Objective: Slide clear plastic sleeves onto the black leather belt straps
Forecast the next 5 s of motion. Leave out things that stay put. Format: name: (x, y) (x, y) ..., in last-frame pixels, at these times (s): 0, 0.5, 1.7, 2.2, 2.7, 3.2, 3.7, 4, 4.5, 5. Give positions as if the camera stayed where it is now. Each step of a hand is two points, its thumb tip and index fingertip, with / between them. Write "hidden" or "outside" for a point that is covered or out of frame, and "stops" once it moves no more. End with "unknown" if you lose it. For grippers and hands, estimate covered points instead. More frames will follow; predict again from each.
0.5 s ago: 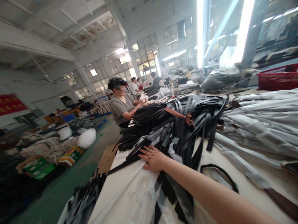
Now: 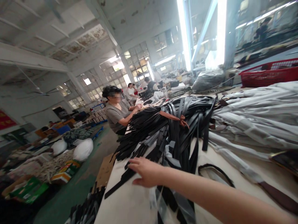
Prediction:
black leather belt strap: hidden hidden hidden (188, 153) (184, 133) (191, 140) (192, 140) (191, 142) stops
clear plastic sleeve: hidden (150, 195) (154, 175) (155, 180) (153, 181) (157, 187) (156, 185) (156, 186) stops
right hand: (135, 190)/(128, 170) (153, 210)/(156, 198) (160, 195)/(168, 198) (180, 156)/(186, 161) (182, 136)/(186, 144) (172, 156)/(170, 154) (171, 154)/(170, 154) (170, 157)/(170, 155) (171, 154)/(170, 152) (170, 157)/(169, 155)

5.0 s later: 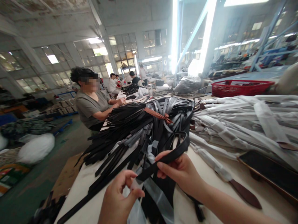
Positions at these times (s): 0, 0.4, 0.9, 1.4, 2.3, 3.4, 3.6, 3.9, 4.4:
black leather belt strap: (182, 147) (171, 149) (168, 153) (158, 163) (154, 200) (162, 199) (155, 201) (153, 208) outside
clear plastic sleeve: (136, 204) (143, 204) (148, 203) (138, 213) outside outside outside (149, 220) outside
left hand: (142, 188)/(135, 178) (146, 193)/(143, 181) (152, 197)/(144, 185) (147, 188)/(140, 177) (155, 195)/(143, 176) outside (140, 218)/outside (148, 204)/outside outside
right hand: (158, 165)/(156, 162) (154, 172)/(154, 172) (160, 152)/(155, 166) (151, 170)/(146, 186) (157, 180)/(154, 192) (150, 199)/(137, 205) (164, 169)/(151, 179) (158, 191)/(139, 198) (157, 188)/(156, 200)

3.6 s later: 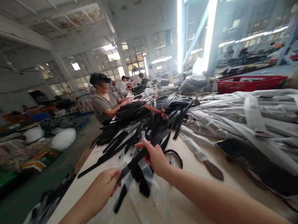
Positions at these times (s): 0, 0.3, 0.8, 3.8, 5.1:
black leather belt strap: (136, 161) (133, 164) (121, 183) hidden hidden
clear plastic sleeve: (122, 174) (130, 169) (109, 204) hidden hidden
left hand: (125, 168)/(119, 186) (130, 161)/(128, 178) (127, 169)/(129, 181) (123, 204)/(132, 178) (132, 149)/(128, 142)
right hand: (142, 140)/(136, 149) (135, 150)/(127, 159) (136, 150)/(137, 162) unknown

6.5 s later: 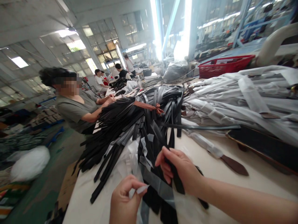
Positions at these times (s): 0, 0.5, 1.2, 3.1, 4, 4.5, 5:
black leather belt strap: (164, 134) (164, 129) (185, 128) outside (151, 140) (194, 83) (135, 141)
clear plastic sleeve: (141, 196) (144, 194) (145, 196) hidden hidden (143, 134) (119, 197)
left hand: (146, 186)/(144, 196) (146, 187)/(137, 198) (147, 185)/(140, 197) unknown
right hand: (162, 150)/(156, 167) (167, 150)/(157, 159) (162, 157)/(156, 157) (191, 223)/outside unknown

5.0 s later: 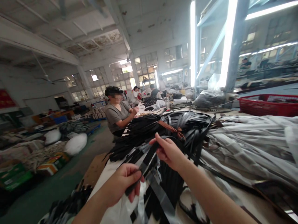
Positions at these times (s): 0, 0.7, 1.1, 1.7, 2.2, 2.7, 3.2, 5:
black leather belt strap: (156, 146) (168, 139) (156, 145) (149, 149) (148, 151) (143, 158) (142, 167) hidden
clear plastic sleeve: (140, 174) (143, 164) (137, 169) (131, 173) (130, 176) (129, 183) (133, 185) hidden
left hand: (144, 171)/(143, 181) (150, 159)/(145, 172) (149, 156)/(145, 167) (149, 150)/(145, 162) (150, 148)/(147, 161) (147, 148)/(146, 159) (138, 175)/(141, 186) unknown
right hand: (153, 138)/(151, 147) (152, 149)/(152, 151) (156, 136)/(153, 141) (155, 137)/(153, 146) (153, 141)/(147, 144) (145, 146)/(142, 155) (149, 145)/(145, 150) (140, 170)/(142, 175)

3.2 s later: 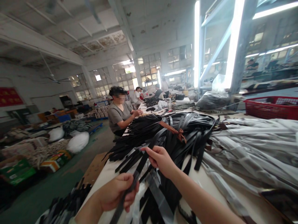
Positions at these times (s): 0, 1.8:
right hand: (148, 145)/(144, 151) (138, 172)/(140, 176)

